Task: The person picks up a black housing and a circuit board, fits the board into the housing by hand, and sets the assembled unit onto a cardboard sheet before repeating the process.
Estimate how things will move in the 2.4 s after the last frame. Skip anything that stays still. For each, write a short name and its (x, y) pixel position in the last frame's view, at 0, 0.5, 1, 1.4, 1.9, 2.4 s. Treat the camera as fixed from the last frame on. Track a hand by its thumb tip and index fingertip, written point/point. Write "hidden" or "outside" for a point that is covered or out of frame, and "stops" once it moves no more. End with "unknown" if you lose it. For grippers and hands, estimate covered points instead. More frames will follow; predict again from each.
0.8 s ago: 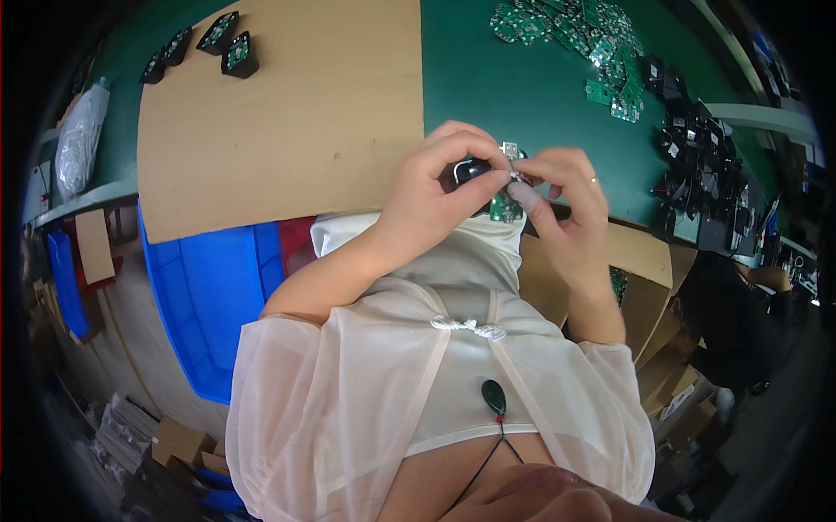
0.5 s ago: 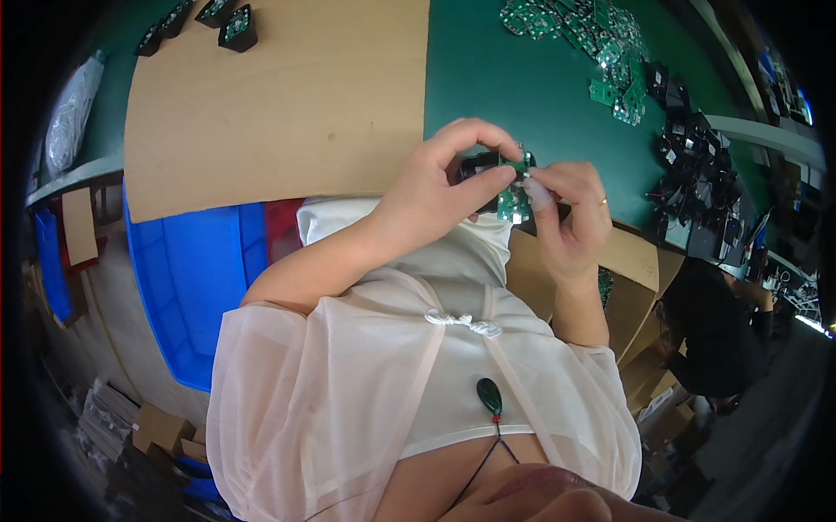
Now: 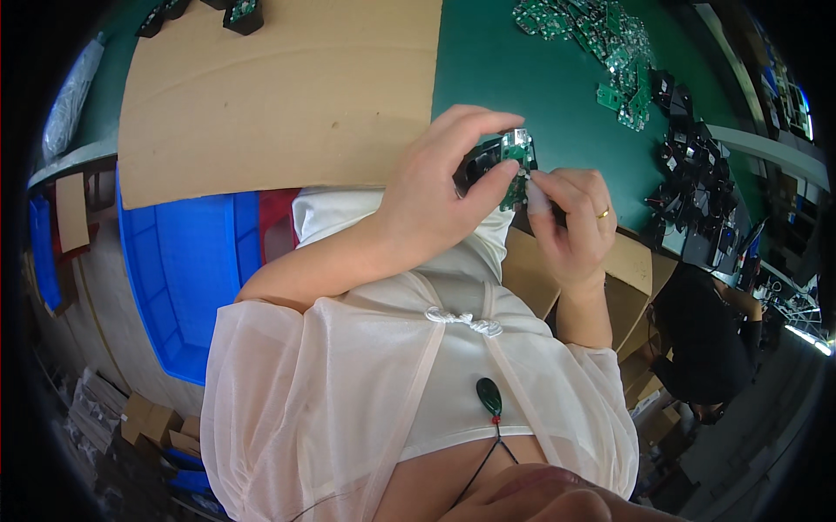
black plastic housing: (494, 164) (493, 165) (492, 167) (480, 154) (493, 166) (483, 154)
green circuit board: (516, 168) (517, 166) (515, 166) (497, 162) (512, 167) (495, 161)
left hand: (507, 168)/(514, 125) (509, 165)/(516, 126) (509, 168)/(517, 129) (488, 157)/(499, 123) (506, 166)/(516, 130) (470, 151)/(479, 119)
right hand: (531, 184)/(543, 175) (531, 187)/(539, 173) (533, 194)/(534, 170) (518, 183)/(540, 134) (517, 166)/(516, 138) (522, 166)/(537, 135)

